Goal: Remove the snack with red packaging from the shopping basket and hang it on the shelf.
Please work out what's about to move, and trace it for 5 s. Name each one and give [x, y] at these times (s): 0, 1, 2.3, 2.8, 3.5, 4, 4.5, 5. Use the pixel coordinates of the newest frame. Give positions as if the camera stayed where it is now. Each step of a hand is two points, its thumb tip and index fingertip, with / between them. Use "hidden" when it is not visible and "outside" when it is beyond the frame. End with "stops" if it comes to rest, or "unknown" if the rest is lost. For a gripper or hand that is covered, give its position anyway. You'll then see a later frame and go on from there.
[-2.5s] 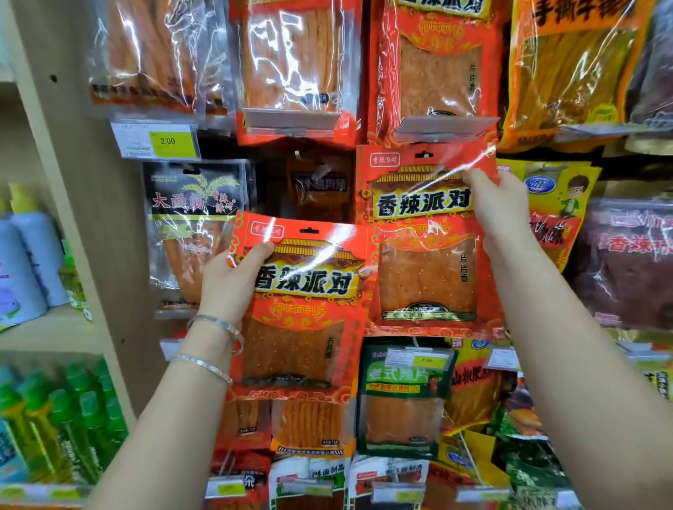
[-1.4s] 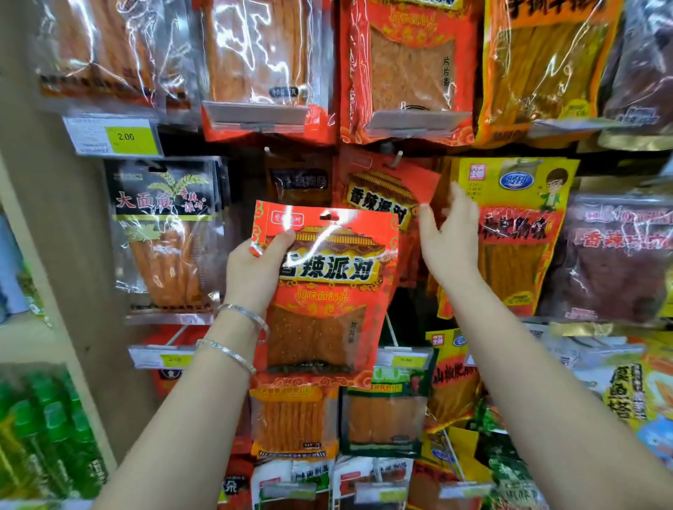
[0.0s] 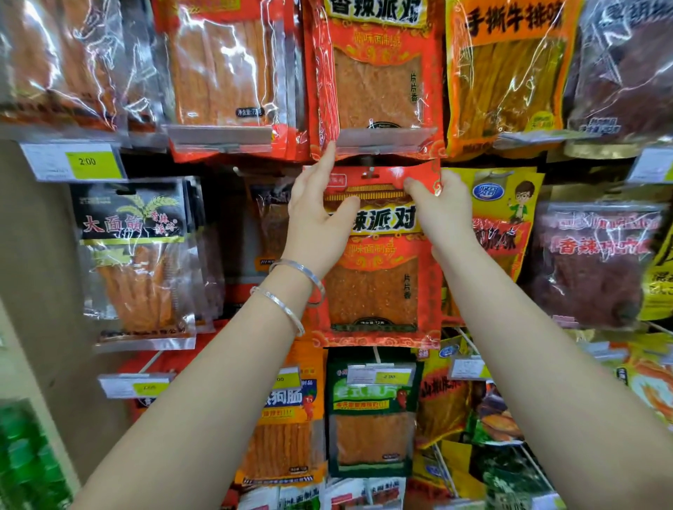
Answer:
red snack packet: [376, 256] [362, 235] hidden hidden hidden hidden hidden hidden
left hand: [351, 194]/[328, 137] [337, 288]/[322, 255] unknown
right hand: [406, 176]/[411, 186] [390, 262]/[383, 225] outside outside outside outside outside outside

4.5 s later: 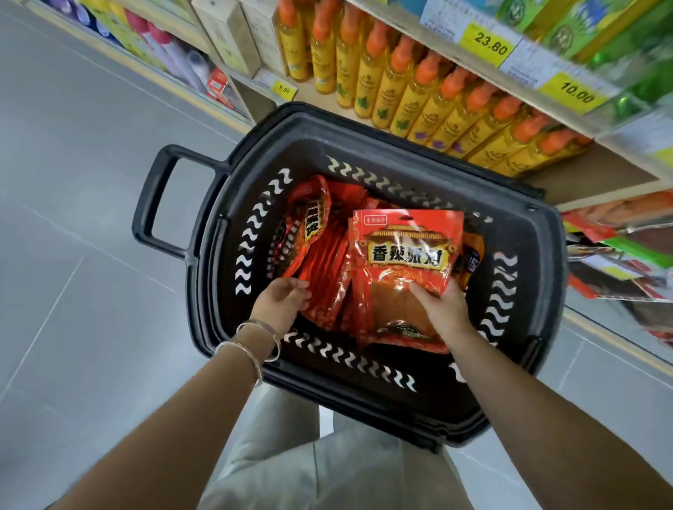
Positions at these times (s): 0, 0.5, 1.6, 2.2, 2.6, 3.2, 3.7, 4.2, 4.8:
red snack packet: [406, 277] [366, 266] [320, 250] [437, 442] outside outside hidden hidden hidden
red snack packet: hidden hidden [419, 300] outside outside outside hidden hidden hidden
left hand: [303, 289]/[308, 283] [334, 268]/[327, 269] [297, 257]/[300, 263] [423, 437]/[411, 386] outside outside unknown
right hand: [407, 282]/[421, 277] [393, 272]/[395, 264] [426, 289]/[432, 292] outside outside outside unknown

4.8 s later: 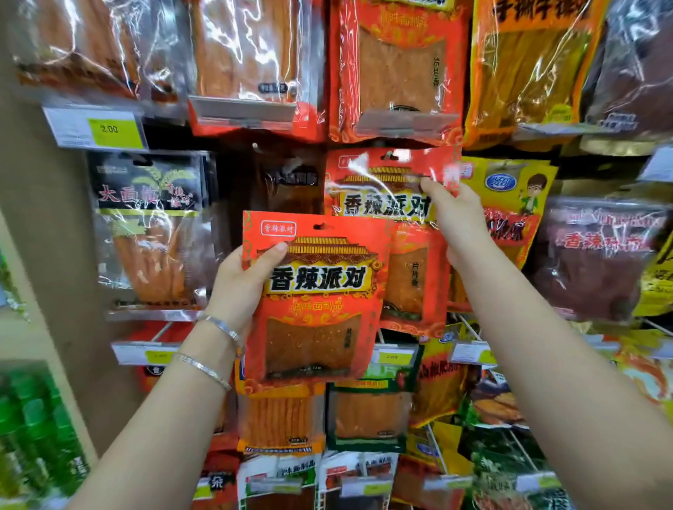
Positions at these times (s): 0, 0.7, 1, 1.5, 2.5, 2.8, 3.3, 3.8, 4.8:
red snack packet: [312, 300] [318, 277] [341, 268] [401, 235] [387, 230] [372, 225] [368, 219] [355, 252] hidden
red snack packet: [393, 237] [377, 183] [383, 170] hidden hidden hidden hidden hidden hidden
left hand: [283, 244]/[287, 240] [285, 219]/[287, 217] [305, 209]/[308, 208] [333, 188]/[325, 146] [334, 260]/[332, 228] [332, 259]/[336, 230] [340, 246]/[336, 223] [328, 406]/[337, 403] unknown
right hand: [422, 177]/[421, 177] [394, 196]/[413, 173] [398, 186]/[399, 190] [431, 167]/[424, 168] [410, 254]/[413, 212] [401, 249]/[389, 222] [393, 244]/[384, 218] [387, 414]/[387, 400] outside

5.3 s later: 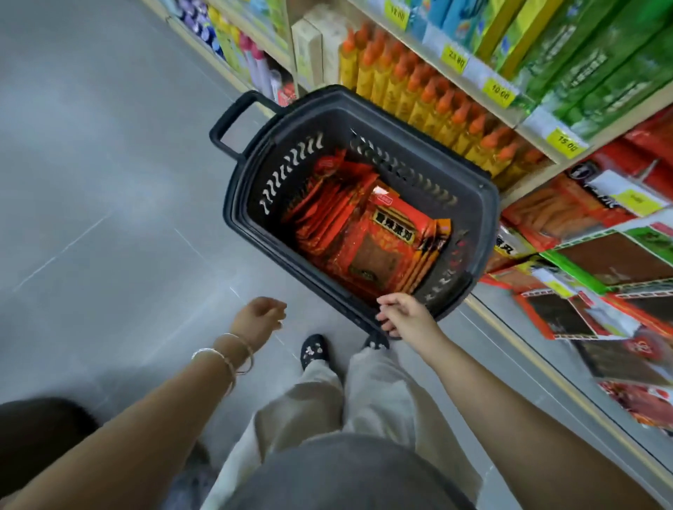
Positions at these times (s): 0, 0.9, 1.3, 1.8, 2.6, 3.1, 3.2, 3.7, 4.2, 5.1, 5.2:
red snack packet: [318, 187] [306, 157] [330, 170] [270, 128] [246, 137] [251, 112] [269, 99] [522, 277] outside hidden hidden
red snack packet: hidden hidden hidden hidden [335, 190] [361, 203] [372, 204] [563, 415] outside outside outside
left hand: [275, 309]/[285, 307] [258, 191]/[265, 190] [266, 173]/[269, 172] [254, 141]/[249, 148] [228, 151]/[225, 154] [263, 123]/[260, 133] [281, 117]/[280, 129] [480, 225]/[469, 240] [523, 433]/[518, 418] unknown
right hand: [384, 306]/[377, 303] [318, 181]/[319, 188] [374, 193]/[369, 200] [347, 164]/[339, 173] [337, 214]/[342, 210] [379, 191]/[380, 221] [390, 197]/[387, 228] [579, 418]/[573, 416] outside unknown

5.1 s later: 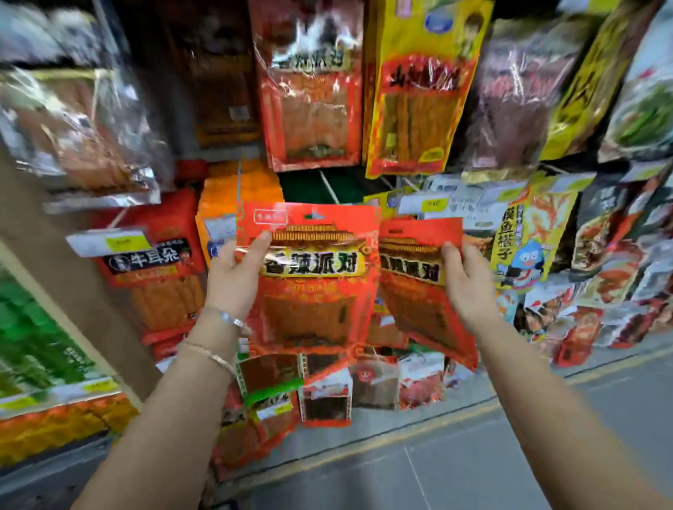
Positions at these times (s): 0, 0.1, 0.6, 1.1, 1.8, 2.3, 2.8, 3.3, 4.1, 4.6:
red snack packet: [309, 282] [304, 258] [284, 179] [269, 150] [282, 135] [347, 127] [341, 93] [323, 90] [316, 95] [327, 91]
red snack packet: [425, 288] [424, 258] [365, 123] [351, 99] [336, 76] [330, 5] hidden hidden hidden hidden
left hand: [266, 230]/[268, 226] [261, 201]/[267, 202] [221, 111]/[215, 108] [203, 78]/[194, 69] [223, 64]/[215, 68] [273, 80]/[224, 49] [313, 10]/outside [293, 121]/[282, 96] [285, 131]/[274, 97] [286, 169]/[295, 155]
right hand: [445, 244]/[439, 262] [441, 201]/[436, 219] [400, 40]/[409, 58] [382, 18]/[385, 27] [350, 34]/[357, 37] [367, 24]/[365, 36] outside/[370, 3] [368, 59]/[394, 10] [347, 122]/[326, 80] [326, 166]/[323, 157]

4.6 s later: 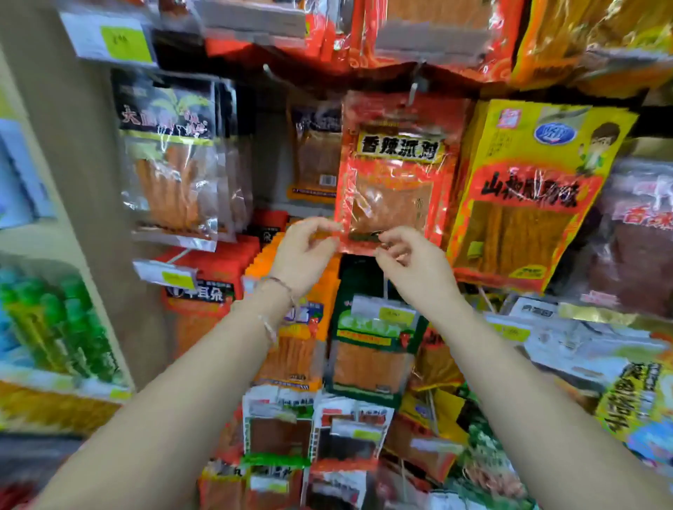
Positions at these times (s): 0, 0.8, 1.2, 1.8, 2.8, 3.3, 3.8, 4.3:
left hand: [334, 242]/[345, 231] outside unknown
right hand: [376, 249]/[377, 238] outside outside outside outside outside outside outside

